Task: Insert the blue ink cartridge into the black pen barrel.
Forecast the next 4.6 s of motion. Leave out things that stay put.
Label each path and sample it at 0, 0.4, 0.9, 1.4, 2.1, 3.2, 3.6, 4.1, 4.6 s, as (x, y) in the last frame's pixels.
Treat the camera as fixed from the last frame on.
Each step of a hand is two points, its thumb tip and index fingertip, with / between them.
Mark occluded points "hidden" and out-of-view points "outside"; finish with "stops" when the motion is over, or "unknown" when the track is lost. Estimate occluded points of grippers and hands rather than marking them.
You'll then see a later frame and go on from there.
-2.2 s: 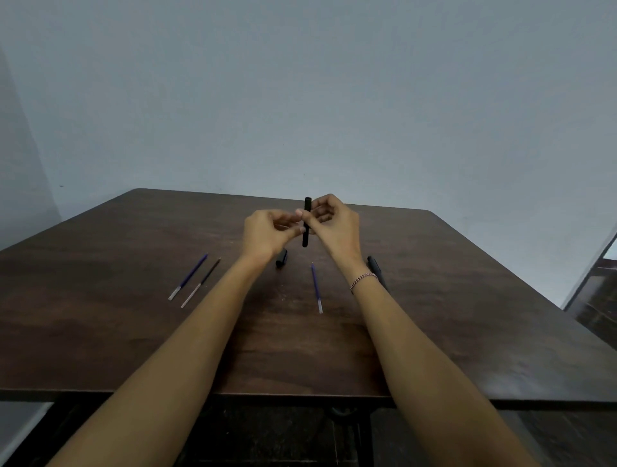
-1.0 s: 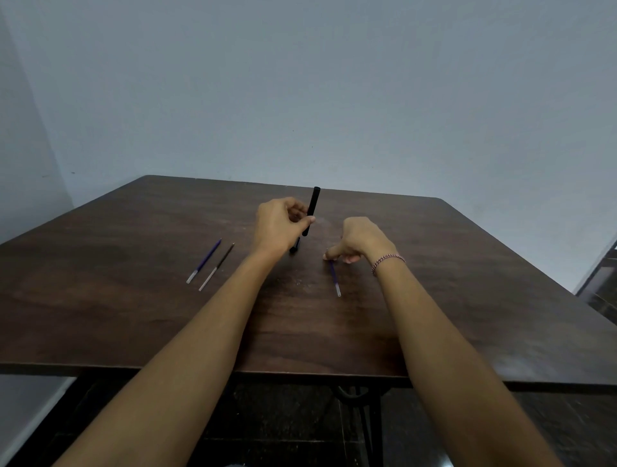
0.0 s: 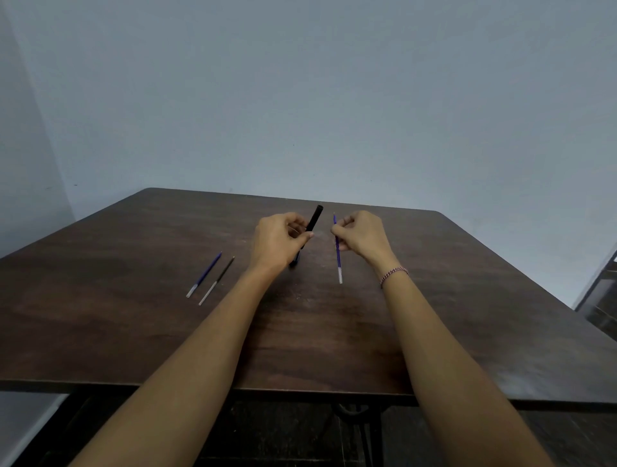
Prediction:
black pen barrel: (310, 226) (309, 227) (307, 230) (306, 230) (307, 226) (265, 210) (267, 210) (277, 211) (309, 236)
blue ink cartridge: (337, 249) (347, 204) (356, 187) (356, 186) (325, 207) (267, 180) (269, 180) (281, 182) (324, 207)
blue and black pen tip section: hidden hidden hidden hidden hidden hidden (270, 254) (292, 233) (352, 205)
left hand: (313, 232)/(306, 225) (311, 233)/(306, 225) (310, 237)/(306, 230) (308, 236)/(304, 228) (308, 233)/(305, 221) (268, 216)/(261, 212) (269, 215)/(262, 212) (278, 220)/(272, 215) (309, 242)/(305, 236)
right hand: (336, 230)/(334, 234) (358, 192)/(364, 187) (370, 179)/(381, 176) (372, 177)/(383, 175) (329, 203)/(333, 201) (267, 250)/(268, 248) (265, 256)/(271, 259) (300, 236)/(297, 230) (351, 204)/(358, 192)

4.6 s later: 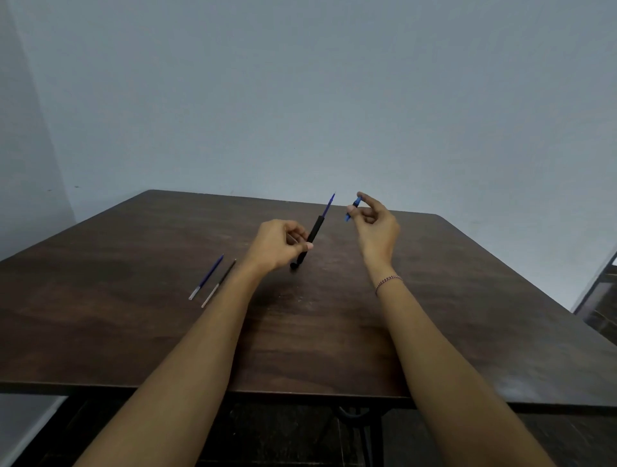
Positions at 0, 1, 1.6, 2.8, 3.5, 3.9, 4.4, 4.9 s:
blue ink cartridge: (326, 210) (333, 221) (330, 222) hidden hidden hidden hidden hidden
blue and black pen tip section: (353, 208) (355, 198) (346, 201) (333, 210) (337, 213) (335, 210) (337, 208) (334, 204)
right hand: (352, 207)/(360, 196) (353, 198)/(360, 185) (344, 199)/(351, 186) (345, 207)/(352, 184) (331, 207)/(332, 200) (343, 205)/(330, 199) (341, 208)/(334, 195) (330, 212)/(335, 195)

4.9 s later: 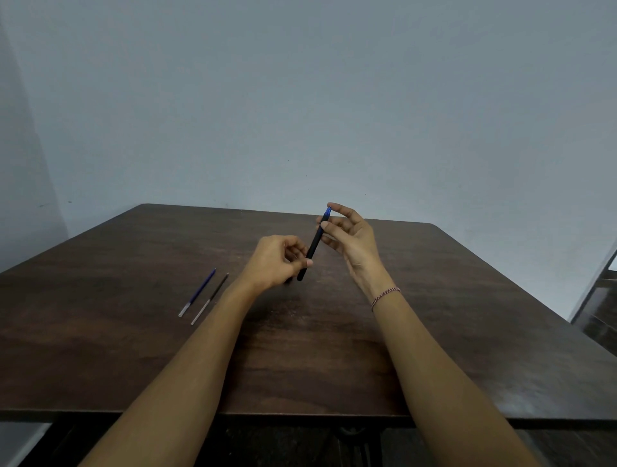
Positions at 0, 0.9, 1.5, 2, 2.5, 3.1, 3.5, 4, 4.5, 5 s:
black pen barrel: (309, 257) (309, 257) (309, 256) (309, 257) (311, 258) (311, 258) (311, 259) (311, 258) (310, 256) (295, 241)
blue and black pen tip section: (326, 217) (326, 217) (325, 216) (327, 218) (329, 223) (329, 218) (330, 221) (331, 217) (329, 215) (311, 202)
left hand: (313, 261)/(308, 254) (311, 261)/(307, 253) (311, 262)/(306, 254) (312, 263)/(307, 255) (314, 264)/(310, 257) (314, 263)/(309, 256) (314, 264)/(309, 258) (314, 263)/(310, 256) (313, 263)/(309, 255) (295, 247)/(290, 241)
right hand: (322, 224)/(327, 207) (327, 226)/(338, 204) (328, 219)/(322, 209) (331, 215)/(322, 210) (330, 213)/(331, 216) (332, 213)/(324, 209) (332, 216)/(327, 214) (326, 220)/(331, 206) (323, 223)/(330, 203) (323, 225)/(325, 222)

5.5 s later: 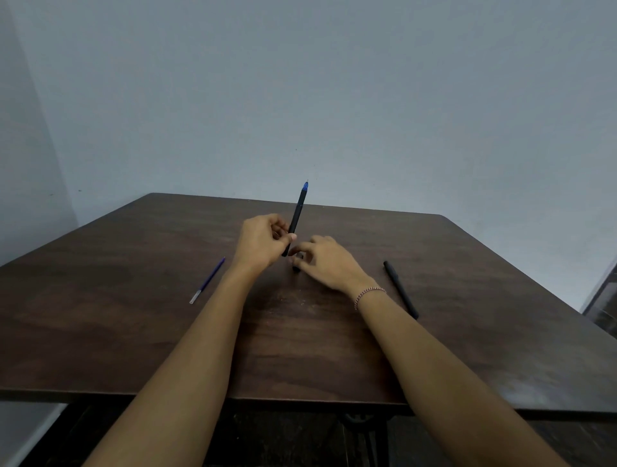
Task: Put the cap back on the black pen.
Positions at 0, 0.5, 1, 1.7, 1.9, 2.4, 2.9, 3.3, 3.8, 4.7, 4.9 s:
black pen barrel: (293, 228) (296, 230) (302, 235) (314, 248) (315, 249) (315, 247) (314, 245) (313, 243) (317, 245) (336, 238) (341, 239)
blue and black pen tip section: (305, 190) (307, 190) (312, 194) (338, 214) (344, 217) hidden hidden hidden hidden hidden hidden
black pen cap: (296, 266) (302, 260) (322, 244) (360, 208) (369, 205) (355, 206) (348, 207) (339, 208) (341, 211) (363, 211) (368, 215)
left hand: (295, 235)/(288, 231) (298, 235)/(291, 231) (305, 240)/(298, 236) (313, 257)/(310, 251) (314, 257)/(312, 251) (313, 257)/(311, 249) (313, 255)/(309, 248) (311, 254)/(309, 246) (314, 259)/(312, 247) (328, 260)/(329, 238) (331, 261)/(335, 240)
right hand: (289, 258)/(290, 252) (299, 265)/(301, 259) (319, 245)/(323, 232) (357, 205)/(371, 201) (364, 201)/(380, 199) (351, 204)/(365, 197) (338, 209)/(355, 195) (321, 221)/(346, 195) (320, 228)/(347, 199) (336, 233)/(366, 202) (343, 230)/(370, 206)

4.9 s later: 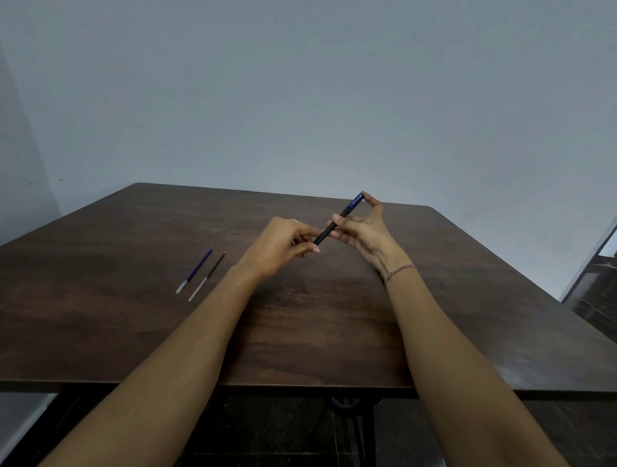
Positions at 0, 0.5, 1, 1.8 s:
black pen barrel: (329, 229) (365, 253) (379, 278) (382, 283)
black pen cap: (354, 203) (363, 225) (373, 253) (373, 259)
left hand: (319, 250)/(322, 229) (379, 272)/(354, 250) (396, 294)/(355, 249) (398, 300)/(357, 251)
right hand: (331, 219)/(358, 196) (387, 194)/(359, 215) (398, 216)/(369, 242) (386, 222)/(370, 246)

